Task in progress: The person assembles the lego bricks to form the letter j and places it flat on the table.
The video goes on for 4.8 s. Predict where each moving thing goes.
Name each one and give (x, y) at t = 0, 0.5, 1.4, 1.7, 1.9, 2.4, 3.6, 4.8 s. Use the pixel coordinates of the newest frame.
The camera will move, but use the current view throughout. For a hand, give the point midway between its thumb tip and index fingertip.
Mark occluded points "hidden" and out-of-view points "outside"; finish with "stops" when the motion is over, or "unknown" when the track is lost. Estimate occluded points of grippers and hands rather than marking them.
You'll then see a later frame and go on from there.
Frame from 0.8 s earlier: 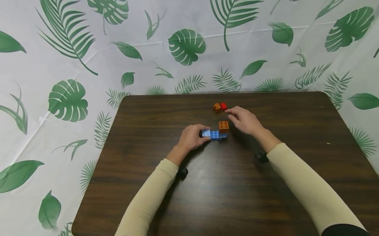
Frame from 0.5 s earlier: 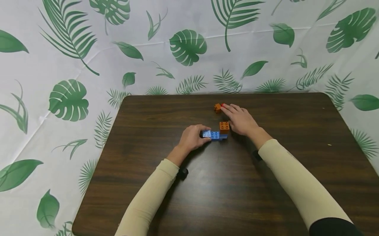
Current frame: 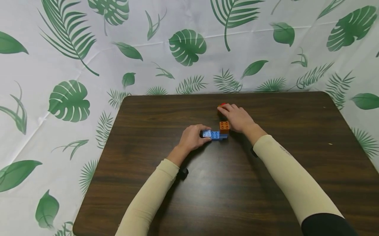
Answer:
orange lego brick: hidden hidden (230, 114) (231, 112) (229, 114) (227, 119) (226, 122) (225, 123)
right hand: (225, 116) (226, 117) (232, 117) (231, 112) (229, 114) (227, 121) (227, 123) (227, 125)

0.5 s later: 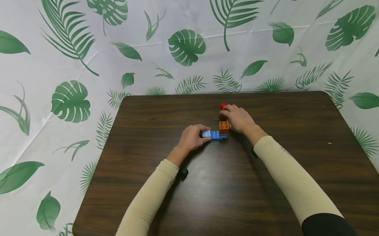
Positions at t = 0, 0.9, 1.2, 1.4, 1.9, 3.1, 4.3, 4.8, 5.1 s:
orange lego brick: hidden (230, 114) (231, 112) (229, 114) (227, 120) (225, 122) stops
right hand: (225, 117) (232, 117) (230, 112) (229, 114) (227, 121) (227, 124) stops

